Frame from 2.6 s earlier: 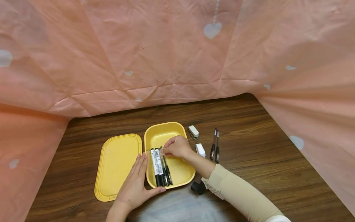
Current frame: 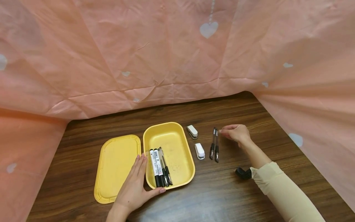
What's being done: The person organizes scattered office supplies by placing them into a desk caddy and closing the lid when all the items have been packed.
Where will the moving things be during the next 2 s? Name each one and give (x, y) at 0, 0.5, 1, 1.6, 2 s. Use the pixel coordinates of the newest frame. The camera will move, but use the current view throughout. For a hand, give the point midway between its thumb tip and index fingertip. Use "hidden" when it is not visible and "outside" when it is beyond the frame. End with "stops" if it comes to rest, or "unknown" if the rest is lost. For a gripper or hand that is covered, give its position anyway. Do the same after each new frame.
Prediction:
clear gel pen with black grip: (217, 146) (217, 146) (217, 147) (218, 146) (212, 137)
right hand: (225, 130) (220, 139) (219, 141) (220, 139) (215, 130)

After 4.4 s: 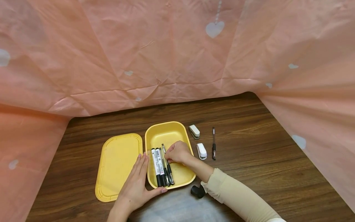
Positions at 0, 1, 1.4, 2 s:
right hand: (169, 158) (169, 157) (170, 156) (165, 129)

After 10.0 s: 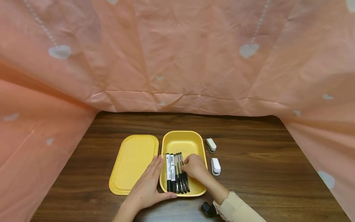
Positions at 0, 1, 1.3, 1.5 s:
right hand: (189, 169) (187, 161) (197, 142) (206, 133)

